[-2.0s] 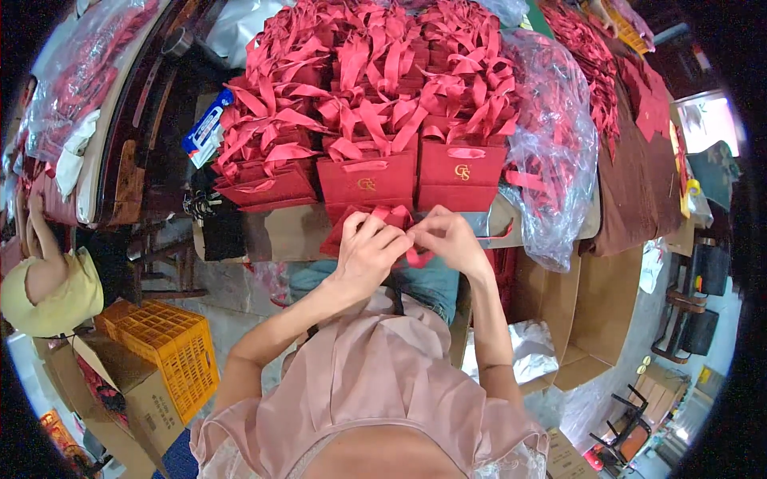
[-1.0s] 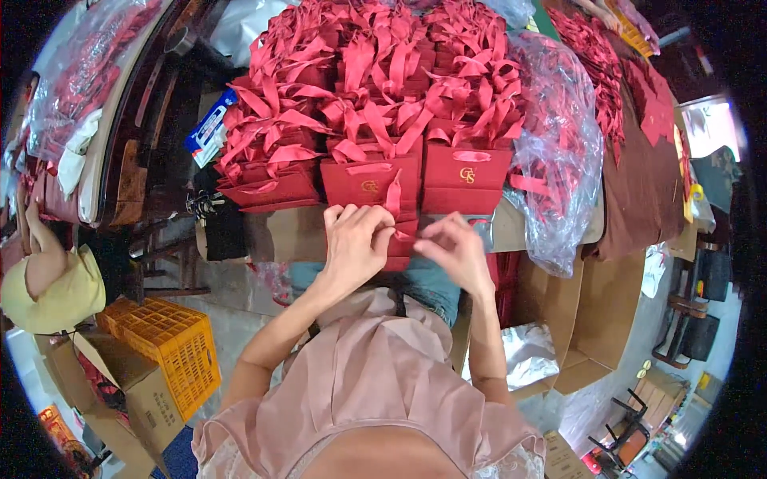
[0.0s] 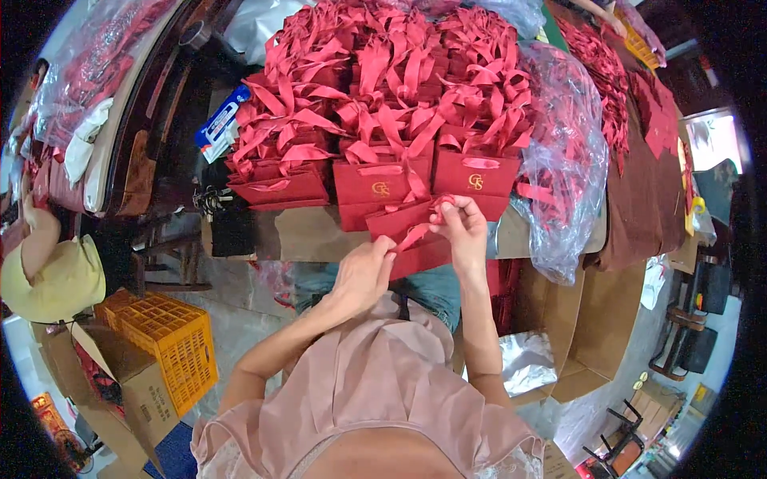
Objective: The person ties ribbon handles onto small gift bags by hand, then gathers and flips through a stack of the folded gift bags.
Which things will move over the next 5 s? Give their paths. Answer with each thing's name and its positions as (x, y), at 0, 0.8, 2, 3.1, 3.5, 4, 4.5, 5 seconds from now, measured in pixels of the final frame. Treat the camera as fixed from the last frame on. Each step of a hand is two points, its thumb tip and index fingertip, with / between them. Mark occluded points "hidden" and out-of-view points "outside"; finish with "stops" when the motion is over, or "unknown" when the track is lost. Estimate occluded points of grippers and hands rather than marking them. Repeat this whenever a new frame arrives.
small red gift bag with gold logo: (411, 239) (426, 253) (439, 261) (420, 256) (414, 252) (411, 254) (415, 266) (416, 266)
red ribbon handle: (425, 224) (435, 226) (446, 230) (438, 229) (429, 235) (420, 236) (419, 241) (430, 256)
left hand: (391, 256)/(390, 247) (396, 247)/(397, 238) (414, 249)/(416, 234) (408, 251)/(407, 242) (410, 261)/(411, 256) (412, 261)/(414, 257) (416, 251)/(412, 240) (416, 249)/(408, 243)
right hand: (445, 204)/(443, 201) (406, 250)/(407, 234) (430, 248)/(437, 246) (419, 253)/(422, 246) (429, 250)/(431, 247) (421, 252)/(422, 250) (423, 240)/(424, 237) (433, 229)/(445, 228)

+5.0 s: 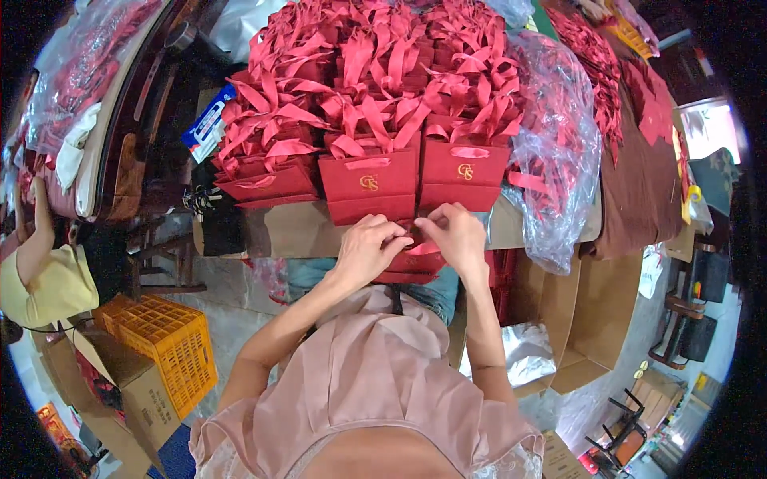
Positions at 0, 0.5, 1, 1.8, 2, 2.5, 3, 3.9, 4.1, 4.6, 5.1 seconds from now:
small red gift bag with gold logo: (407, 259) (409, 256) (418, 244) (407, 267) (392, 231) (378, 200) (365, 180) stops
red ribbon handle: (421, 248) (413, 238) (437, 229) (445, 213) (439, 182) (391, 150) hidden hidden hidden hidden hidden
clear plastic bag of red ribbons: (552, 145) (552, 145) (552, 145) (552, 145) (552, 145) (552, 145) (552, 145) (551, 139) (552, 135) (564, 139) (571, 139)
left hand: (406, 242)/(398, 235) (414, 239)/(404, 235) (415, 238)/(398, 216) (390, 269)/(386, 242) (368, 232)/(360, 199) (359, 210)/(332, 181) (362, 229)/(365, 207) (360, 213)/(364, 192) (357, 215)/(364, 195) (362, 202)/(379, 187) (375, 227)/(390, 215)
right hand: (424, 221)/(436, 219) (418, 230)/(417, 226) (442, 211)/(441, 214) (473, 183)/(468, 186) (478, 181)/(466, 171) (404, 221)/(414, 203) (392, 199)/(410, 188) (504, 185)/(522, 166) (520, 183)/(532, 169) (543, 191)/(554, 181) (510, 152)/(518, 130)

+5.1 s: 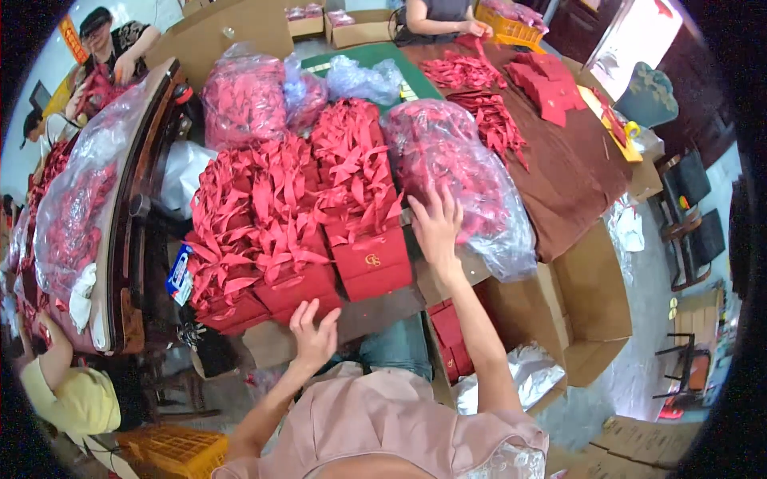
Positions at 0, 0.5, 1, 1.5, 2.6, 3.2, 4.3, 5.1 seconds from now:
stack of folded red gift bags: (370, 255) (370, 255) (368, 252) (365, 239) (373, 233) (377, 245) (382, 262) (397, 267)
left hand: (331, 324)/(336, 312) (372, 309)/(364, 275) (362, 300)/(363, 266) (359, 283)/(353, 247) (371, 280)/(362, 244) (374, 285)/(359, 265) (388, 306)/(354, 220) (391, 296)/(371, 236)
right hand: (418, 220)/(415, 200) (425, 201)/(421, 182) (385, 268)/(406, 233) (365, 236)/(392, 190) (375, 229)/(395, 199) (399, 275)/(404, 242) (409, 294)/(409, 261) (413, 309)/(431, 251)

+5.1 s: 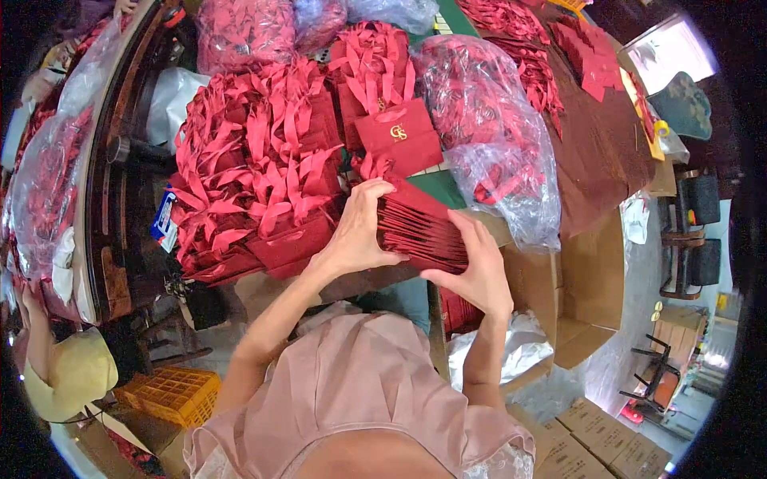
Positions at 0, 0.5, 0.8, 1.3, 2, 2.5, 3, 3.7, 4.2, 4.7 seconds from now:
left hand: (402, 253)/(390, 184) (396, 257)/(392, 185) (391, 257)/(388, 193) (384, 251)/(384, 192) (385, 249)/(383, 195) (383, 251)/(381, 192) (381, 247)/(380, 192) (374, 255)/(378, 194) (373, 233)/(376, 192) (374, 229)/(376, 190)
right hand: (427, 274)/(456, 212) (445, 267)/(466, 243) (445, 259)/(466, 238) (442, 254)/(473, 230) (450, 279)/(480, 267) (447, 261)/(479, 250) (441, 277)/(470, 265) (434, 266)/(469, 248) (426, 267)/(462, 248) (421, 285)/(448, 266)

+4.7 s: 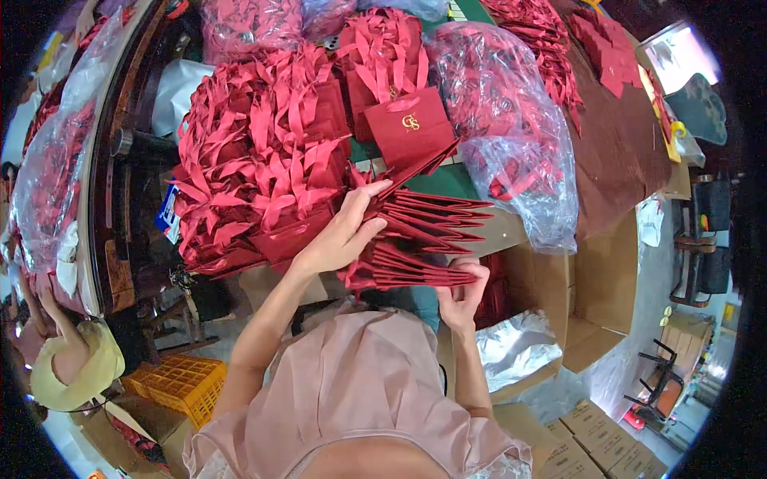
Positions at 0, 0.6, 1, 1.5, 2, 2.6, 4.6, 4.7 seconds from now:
left hand: (382, 223)/(385, 182) (370, 237)/(394, 180) (372, 236)/(397, 181) (366, 235)/(397, 180) (354, 244)/(389, 184) (360, 250)/(388, 191) (387, 214)/(387, 186) (388, 213)/(387, 186)
right hand: (430, 283)/(459, 264) (433, 278)/(457, 259) (433, 280)/(460, 261) (436, 283)/(462, 262) (437, 277)/(464, 257) (436, 275)/(465, 256) (436, 270)/(480, 239) (435, 268)/(480, 237)

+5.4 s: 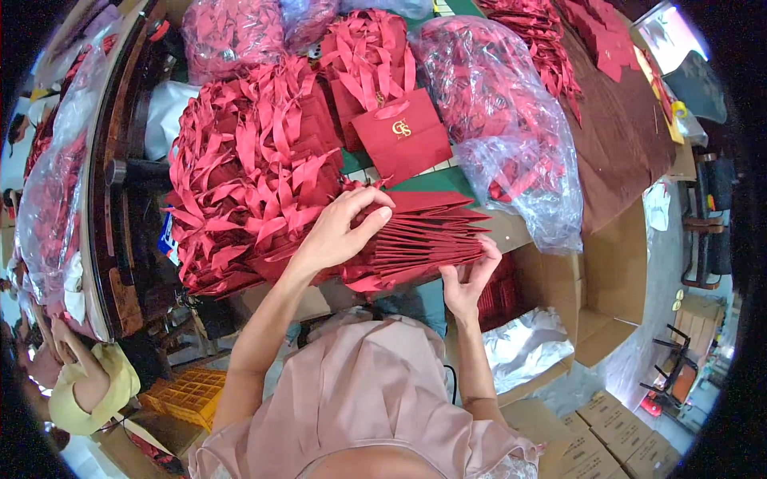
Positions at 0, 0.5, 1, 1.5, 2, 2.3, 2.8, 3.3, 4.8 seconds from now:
left hand: (387, 214)/(385, 206) (387, 201)/(389, 202) (379, 199)/(388, 193) (380, 190)/(394, 194) (368, 196)/(395, 208) (362, 198)/(389, 201) (382, 304)/(370, 190) (385, 280)/(382, 219) (390, 294)/(379, 255)
right hand: (437, 266)/(481, 235) (447, 254)/(491, 208) (434, 263)/(473, 217) (432, 265)/(464, 230) (429, 277)/(462, 233) (425, 277)/(463, 230) (418, 280)/(466, 223) (423, 275)/(476, 212) (469, 231)/(458, 219)

